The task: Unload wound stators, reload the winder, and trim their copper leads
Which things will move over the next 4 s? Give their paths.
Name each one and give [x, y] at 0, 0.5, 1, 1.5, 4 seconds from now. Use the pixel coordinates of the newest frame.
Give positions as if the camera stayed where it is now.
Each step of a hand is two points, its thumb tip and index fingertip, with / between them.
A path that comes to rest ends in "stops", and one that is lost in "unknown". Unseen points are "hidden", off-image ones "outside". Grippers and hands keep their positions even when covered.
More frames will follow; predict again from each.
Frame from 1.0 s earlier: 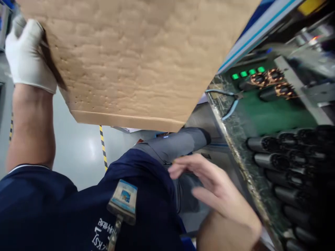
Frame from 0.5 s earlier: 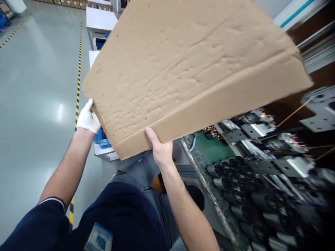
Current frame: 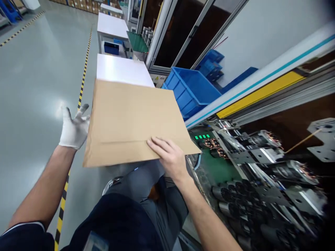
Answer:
brown cardboard sheet: [136, 122] [134, 136] [134, 130] [135, 124] [135, 128]
left hand: [72, 104]/[88, 107] [101, 128]/[100, 123] [106, 120]/[105, 118] [122, 146]/[125, 146] [131, 129]/[137, 123]
right hand: [161, 148]/[147, 141] [151, 153]/[141, 148] [149, 146]/[140, 139] [146, 142]/[143, 143] [151, 138]/[154, 144]

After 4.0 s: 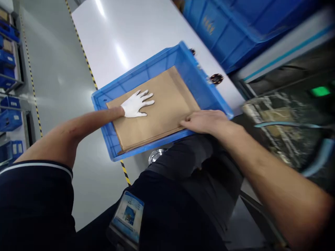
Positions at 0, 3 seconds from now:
left hand: [147, 115]/[154, 102] [164, 114]/[160, 87]

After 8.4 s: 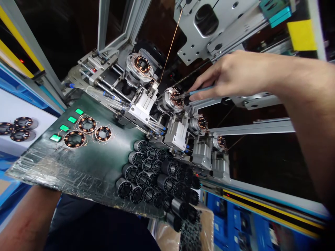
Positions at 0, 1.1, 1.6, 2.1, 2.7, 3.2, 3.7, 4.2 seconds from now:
blue-handled wire cutters: [194, 93] [161, 52] [237, 185] [194, 199] [188, 198] [188, 198] [188, 198] hidden
copper-wound stator: [175, 99] [175, 99] [175, 99] [175, 99] [175, 99] [175, 99] [170, 94] [107, 174]
right hand: [189, 99]/[192, 92] [146, 59]/[160, 46] [229, 210]/[241, 172] [195, 218]/[198, 203] [229, 168]/[220, 150] [193, 106]/[195, 97] [161, 101]/[167, 94] [109, 195]/[118, 183]

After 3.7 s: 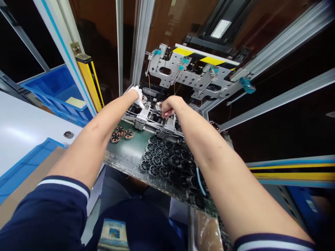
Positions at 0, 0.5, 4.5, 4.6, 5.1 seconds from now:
copper-wound stator: [160, 107] [134, 148] [126, 143] stops
trimmed wound stator: hidden hidden hidden [86, 145] [69, 149]
right hand: [154, 110]/[158, 107] [136, 155]/[139, 152] [142, 191]/[139, 183] [140, 192]/[136, 183] [137, 200]/[132, 190]

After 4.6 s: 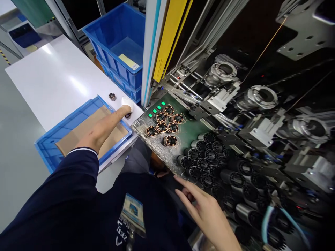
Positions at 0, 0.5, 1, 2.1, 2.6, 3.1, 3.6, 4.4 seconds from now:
trimmed wound stator: [127, 114] [118, 115] [116, 135] hidden hidden hidden hidden [123, 131]
unwound silver and black stator core: [184, 162] [184, 162] [184, 162] [184, 162] [182, 161] [180, 161] [213, 132] [241, 77]
unwound silver and black stator core: [196, 172] [196, 172] [196, 172] [196, 172] [197, 175] [198, 178] [258, 175] [314, 126]
left hand: [143, 108]/[140, 104] [122, 120]/[117, 104] [120, 138]/[118, 131] [157, 150]/[161, 143] [211, 184]/[225, 176] [182, 167]/[183, 161] [215, 149]/[231, 123] [238, 91]/[255, 62]
right hand: [178, 191]/[173, 177] [171, 195]/[166, 180] [161, 192]/[158, 179] [204, 214]/[198, 200] [247, 209]/[257, 201] [199, 185]/[200, 178] [246, 184]/[275, 174] [292, 126]/outside

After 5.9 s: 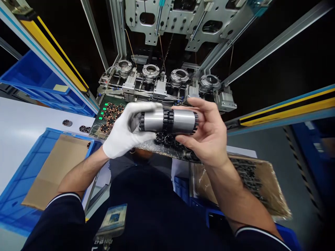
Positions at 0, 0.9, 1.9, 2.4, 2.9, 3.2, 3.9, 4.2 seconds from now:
unwound silver and black stator core: [153, 121] [149, 118] [123, 58] [124, 60] [127, 65] stops
unwound silver and black stator core: [183, 121] [171, 120] [154, 65] [152, 65] [152, 66] stops
left hand: [160, 143]/[156, 110] [154, 134]/[148, 113] [127, 68]/[122, 58] [129, 62]/[126, 56] unknown
right hand: [172, 139]/[187, 105] [167, 131]/[172, 114] [150, 74]/[153, 60] [152, 68]/[154, 60] [147, 90]/[149, 65] [146, 88]/[145, 67] [152, 131]/[152, 132] [153, 130]/[152, 131]

